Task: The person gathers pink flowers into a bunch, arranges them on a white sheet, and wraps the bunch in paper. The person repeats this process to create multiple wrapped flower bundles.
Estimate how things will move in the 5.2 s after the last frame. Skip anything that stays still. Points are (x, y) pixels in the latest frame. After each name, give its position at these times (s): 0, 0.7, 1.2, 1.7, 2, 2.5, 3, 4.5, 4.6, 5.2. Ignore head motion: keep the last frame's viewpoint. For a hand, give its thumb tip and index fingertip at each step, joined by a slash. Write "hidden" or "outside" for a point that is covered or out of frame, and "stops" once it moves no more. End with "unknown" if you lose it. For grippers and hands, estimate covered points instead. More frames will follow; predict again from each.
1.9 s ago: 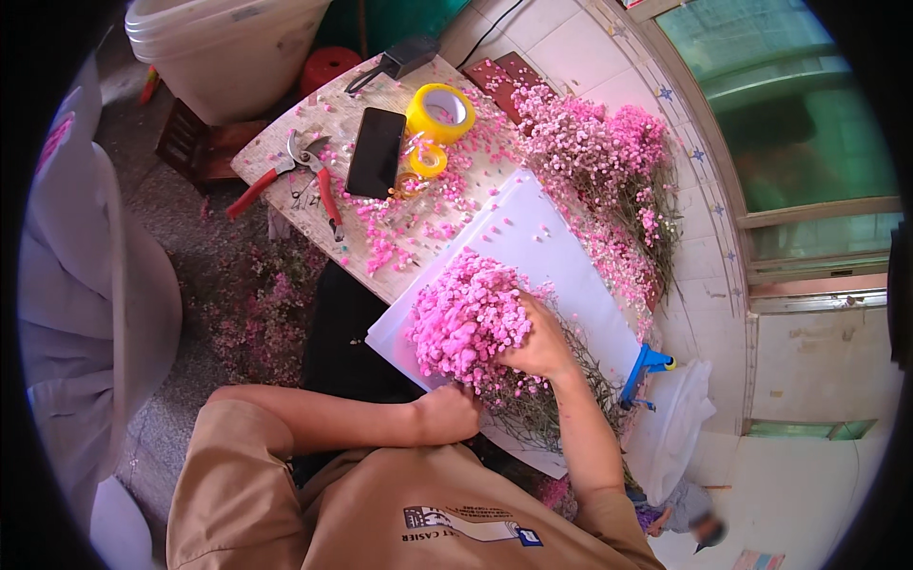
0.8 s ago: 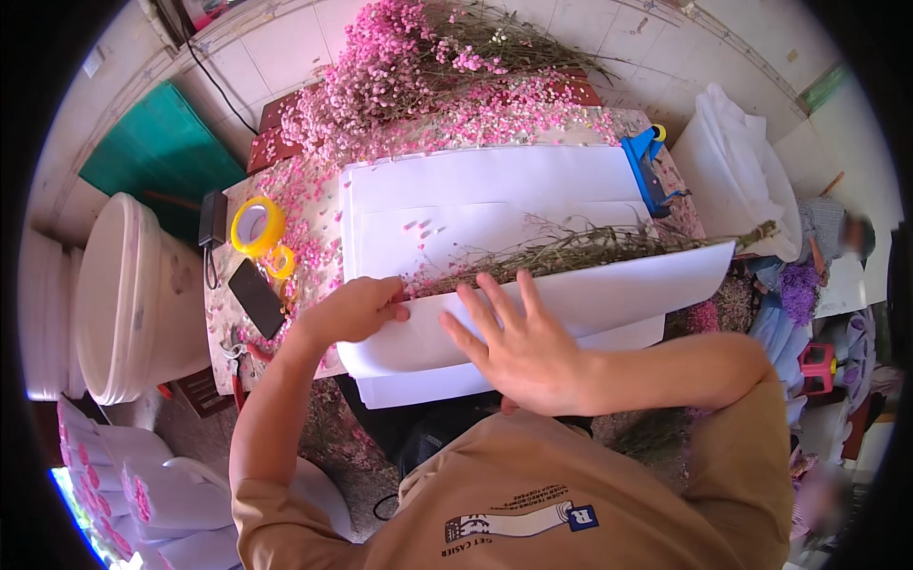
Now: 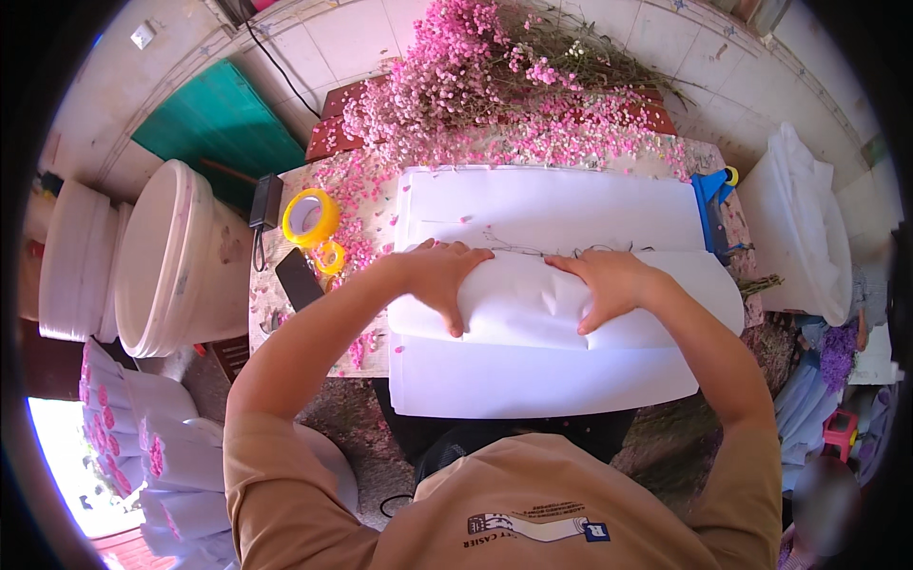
bunch of pink flowers with green stems: (756, 285) (749, 292) (755, 302) (751, 312) (759, 315) (775, 319) (765, 345) (749, 385) (750, 384) (774, 346)
white wrapping paper sheet: (542, 296) (540, 302) (554, 298) (571, 276) (594, 282) (562, 304) (560, 308) (560, 333) (562, 333) (574, 313)
left hand: (453, 331)/(487, 251) (459, 326)/(468, 295) (465, 322)/(498, 263) (453, 274)/(483, 236) (461, 297)/(483, 239) (517, 344)/(520, 272) (547, 351)/(537, 292) (546, 375)/(540, 320) (545, 374)/(539, 319) (540, 362)/(527, 303)
right hand: (587, 331)/(553, 259) (586, 328)/(560, 301) (574, 347)/(561, 272) (572, 296)/(557, 248) (578, 305)/(554, 246) (590, 344)/(566, 319) (584, 356)/(557, 275) (579, 372)/(548, 296) (578, 371)/(548, 295) (653, 365)/(671, 325)

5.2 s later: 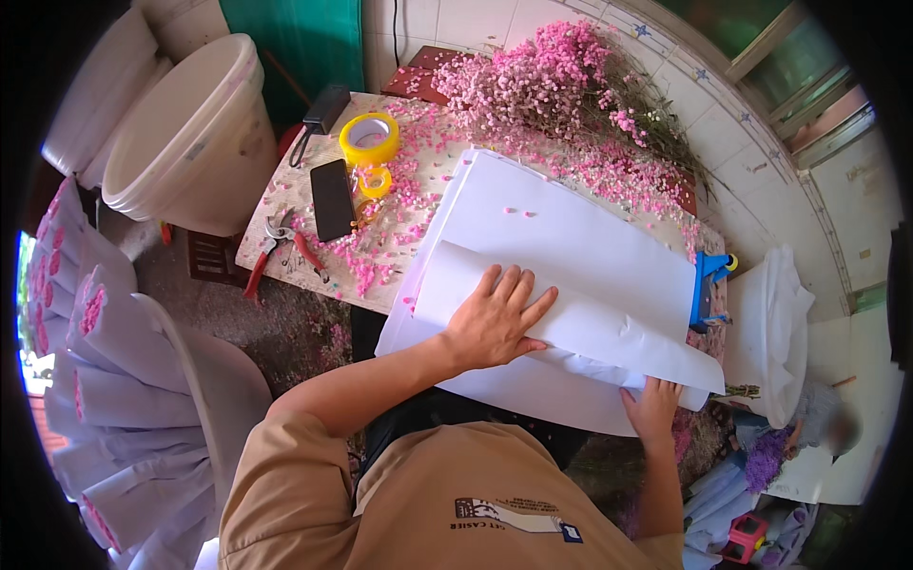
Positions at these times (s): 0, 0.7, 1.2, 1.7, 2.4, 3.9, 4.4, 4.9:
bunch of pink flowers with green stems: (739, 390) (729, 395) hidden hidden (751, 392) (762, 397) (742, 388) (738, 391)
white wrapping paper sheet: (571, 322) (565, 317) (577, 325) (605, 334) (605, 339) (610, 339) (577, 333) (563, 318)
left hand: (543, 347)/(553, 290) (546, 344)/(553, 288) (532, 353)/(549, 288) (498, 355)/(548, 289) (496, 350)/(546, 289) (529, 295)/(533, 267) (427, 266)/(411, 235) (423, 265)/(426, 273)
right hand: (622, 391)/(648, 360) (627, 379)/(645, 351) (567, 376)/(565, 323) (728, 293)/(720, 307) (702, 341)/(696, 348) (731, 298)/(727, 307) (705, 326)/(701, 335) (570, 288)/(558, 307)

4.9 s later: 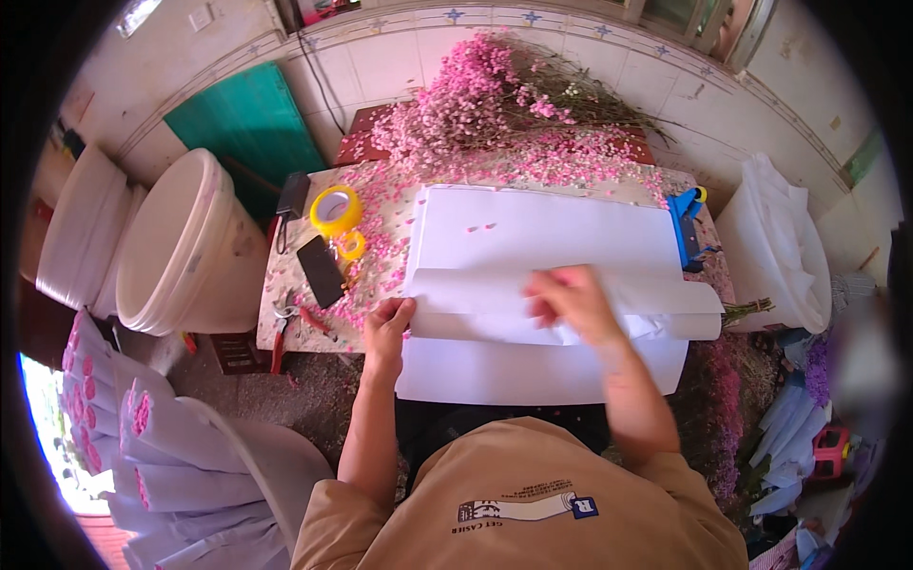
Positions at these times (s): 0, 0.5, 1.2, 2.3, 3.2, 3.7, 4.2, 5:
bunch of pink flowers with green stems: (743, 309) (743, 308) (747, 317) (707, 296) (708, 285) (718, 301) (738, 312) (758, 306)
white wrapping paper sheet: (549, 305) (554, 303) (575, 311) (553, 287) (544, 253) (513, 284) (579, 261) (646, 265)
left hand: (410, 301)/(416, 306) (412, 296)/(419, 302) (536, 330)/(545, 276) (560, 286)/(577, 266) (587, 271)/(624, 267) (600, 315)/(633, 291) (654, 304)/(658, 290) (692, 299)/(695, 295)
right hand: (534, 274)/(533, 296) (451, 315)/(475, 294) (610, 332)/(591, 287) (633, 300)/(630, 281) (633, 280)/(633, 261) (634, 316)/(629, 287) (706, 246)/(702, 242) (698, 292)/(691, 289)

